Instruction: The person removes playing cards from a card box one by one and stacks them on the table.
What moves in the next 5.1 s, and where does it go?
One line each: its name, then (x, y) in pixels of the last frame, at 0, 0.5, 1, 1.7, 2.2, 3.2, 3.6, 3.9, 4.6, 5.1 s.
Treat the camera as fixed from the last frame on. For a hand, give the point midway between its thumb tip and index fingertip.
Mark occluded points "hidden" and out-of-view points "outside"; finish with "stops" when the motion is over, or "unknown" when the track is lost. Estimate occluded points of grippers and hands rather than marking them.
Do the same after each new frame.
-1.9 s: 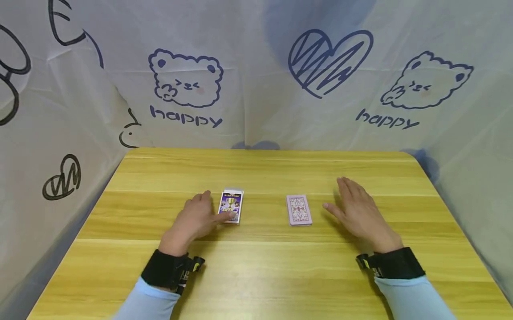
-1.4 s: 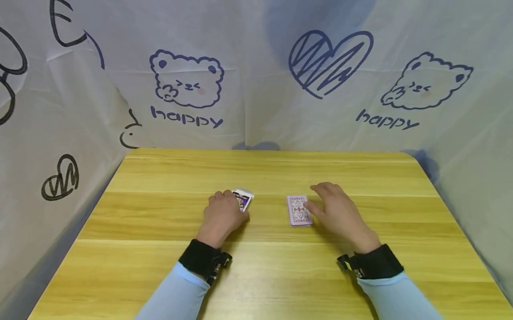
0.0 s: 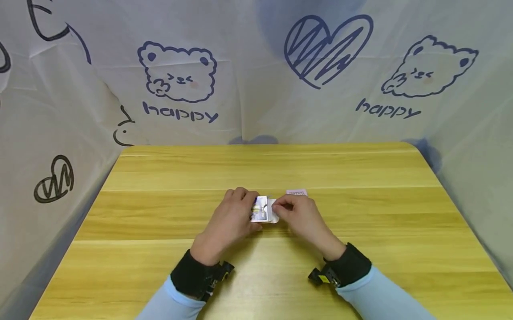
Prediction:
pink-backed playing card: hidden hidden hidden hidden hidden (270, 207) (268, 206) (284, 191) (304, 205) (300, 205)
right hand: (271, 206) (269, 207) (271, 210) (269, 210) (269, 211) (270, 212) (274, 204) (296, 181) (302, 187) (297, 188)

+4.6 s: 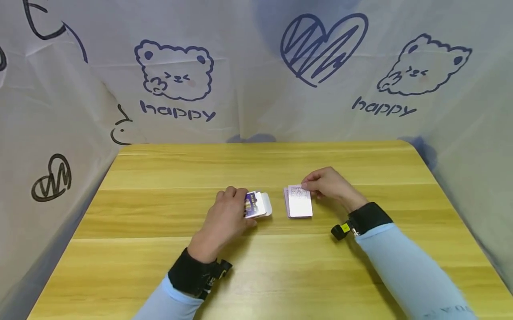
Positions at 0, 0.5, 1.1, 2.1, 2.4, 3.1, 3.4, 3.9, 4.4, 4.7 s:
pink-backed playing card: (300, 201) (296, 201) (295, 201) (290, 196) stops
pink-backed playing card: hidden hidden hidden hidden hidden (266, 204) (265, 202) (264, 196) (287, 179) (302, 192)
right hand: (299, 185) (294, 186) (292, 186) (272, 196) (267, 205) (267, 211) (269, 204) (271, 198) (300, 169) (305, 175)

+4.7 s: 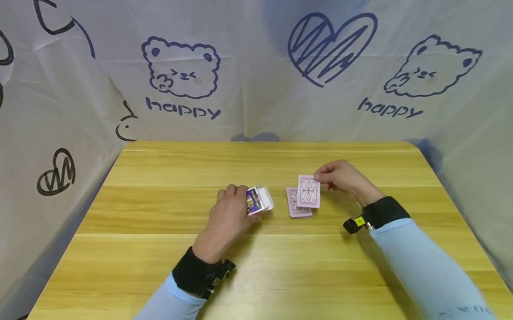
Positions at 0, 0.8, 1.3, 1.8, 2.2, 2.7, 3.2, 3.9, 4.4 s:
pink-backed playing card: (309, 191) (301, 199) (302, 198) (302, 199) (295, 195) stops
left hand: (251, 203) (252, 205) (253, 205) (253, 205) (252, 205) (253, 205) (253, 205) (258, 208) (261, 209)
right hand: (310, 176) (297, 184) (298, 186) (298, 186) (301, 181) (294, 193) (294, 196) (270, 204) (271, 210)

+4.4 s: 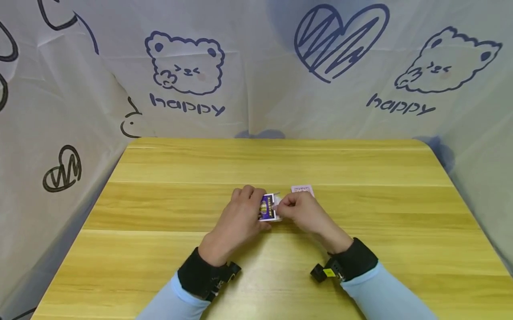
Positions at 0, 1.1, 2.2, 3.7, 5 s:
purple and white card box: (268, 207) (260, 198) (262, 201) (263, 201) (264, 208)
pink-backed playing card: (277, 205) (309, 187) (305, 201) (297, 200) (297, 200)
left hand: (265, 209) (254, 201) (256, 204) (256, 204) (261, 210)
right hand: (275, 209) (313, 171) (300, 184) (295, 186) (275, 212)

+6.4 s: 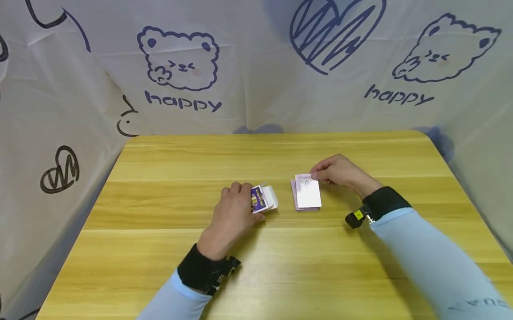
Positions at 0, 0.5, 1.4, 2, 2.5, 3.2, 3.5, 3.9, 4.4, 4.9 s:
pink-backed playing card: hidden hidden hidden hidden hidden (270, 194) (266, 193) (269, 193) (291, 173) (308, 190)
right hand: (307, 174) (303, 178) (304, 178) (284, 180) (272, 204) (273, 197) (271, 197) (276, 191) (304, 164) (307, 174)

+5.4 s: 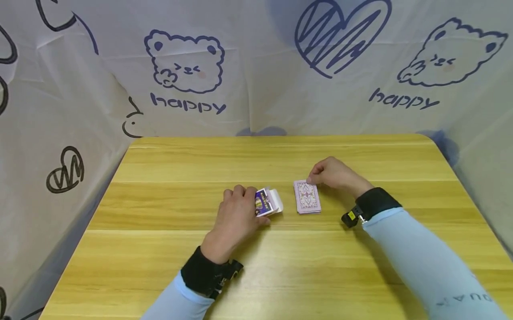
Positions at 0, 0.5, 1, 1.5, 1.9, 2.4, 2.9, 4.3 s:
pink-backed playing card: hidden hidden hidden hidden hidden hidden (274, 199) (308, 196)
right hand: (305, 180) (305, 180) (305, 180) (286, 185) (274, 200) (274, 205) (275, 203) (308, 179)

